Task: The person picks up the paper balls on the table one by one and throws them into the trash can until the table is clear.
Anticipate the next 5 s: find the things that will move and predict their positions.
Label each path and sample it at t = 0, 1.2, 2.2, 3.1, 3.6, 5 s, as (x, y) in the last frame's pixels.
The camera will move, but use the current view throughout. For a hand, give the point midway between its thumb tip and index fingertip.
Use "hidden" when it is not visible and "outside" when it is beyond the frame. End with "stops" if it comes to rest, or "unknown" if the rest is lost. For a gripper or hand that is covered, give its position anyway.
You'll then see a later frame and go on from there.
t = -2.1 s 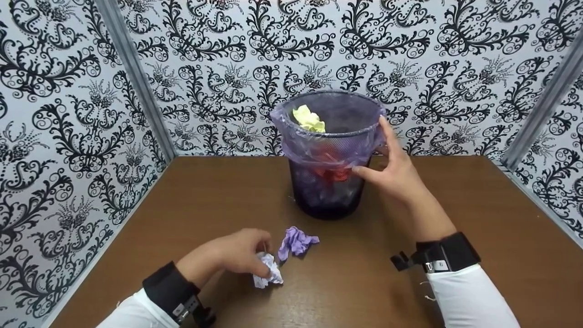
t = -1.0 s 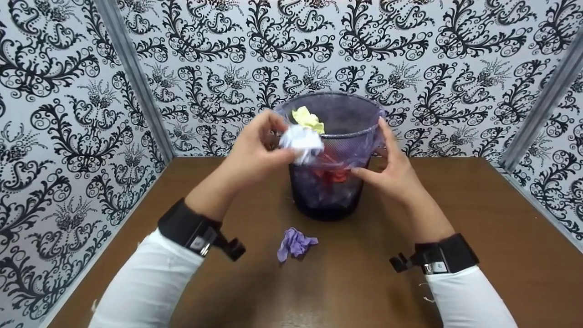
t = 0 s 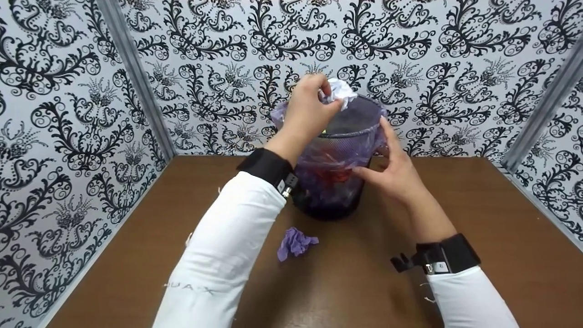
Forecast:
purple crumpled paper ball: (295, 243) (295, 243) (300, 243) (299, 247) (305, 219) (340, 89)
left hand: (338, 103) (325, 126) (301, 246) (298, 254) (302, 226) (338, 99)

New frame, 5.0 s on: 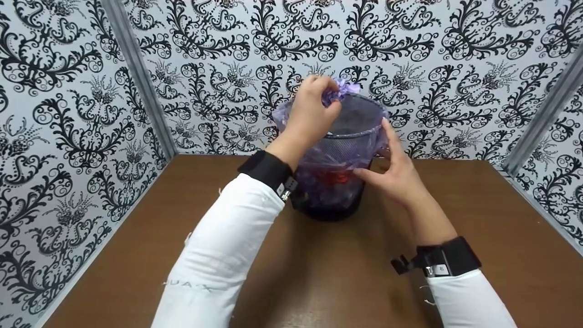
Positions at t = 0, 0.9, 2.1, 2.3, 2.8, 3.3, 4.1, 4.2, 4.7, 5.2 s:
purple crumpled paper ball: (343, 89) (349, 132) stops
left hand: (340, 100) (347, 107) (319, 137) (317, 137) (317, 138) (316, 138) (278, 126) (266, 128) (241, 145) (245, 160)
right hand: (372, 147) (372, 147) (371, 148) (371, 148) (372, 149) (371, 148) (404, 130) (409, 129) (416, 143) (407, 154)

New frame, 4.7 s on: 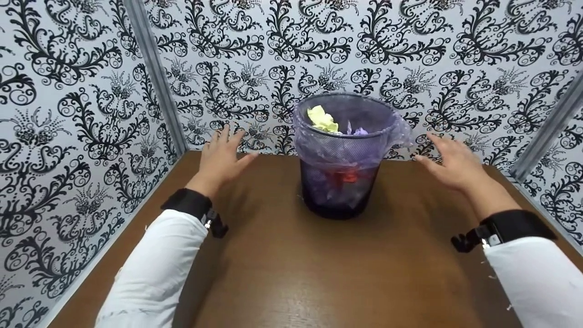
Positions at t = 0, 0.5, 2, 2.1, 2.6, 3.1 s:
left hand: (254, 142) (256, 157) (261, 169) (264, 172) (303, 170) (306, 142)
right hand: (425, 145) (416, 156) (414, 165) (413, 170) (407, 151) (391, 139)

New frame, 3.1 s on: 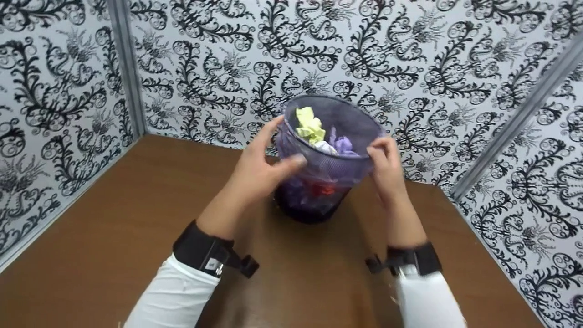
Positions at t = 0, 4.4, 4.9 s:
black mesh trash can: (323, 160) (295, 148) (284, 139)
purple plastic bin liner: (327, 155) hidden (303, 156)
bunch of colored crumpled paper balls: (317, 188) hidden (308, 244)
left hand: (298, 143) (291, 174) (280, 160)

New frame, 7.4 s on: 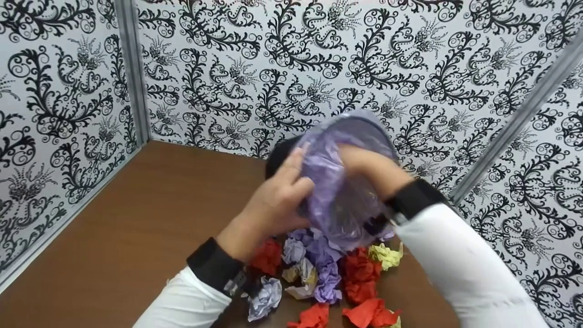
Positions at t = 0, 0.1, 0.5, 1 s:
black mesh trash can: (332, 169) (342, 171) (374, 191) hidden
left hand: (318, 209) (325, 214) (344, 237) unknown

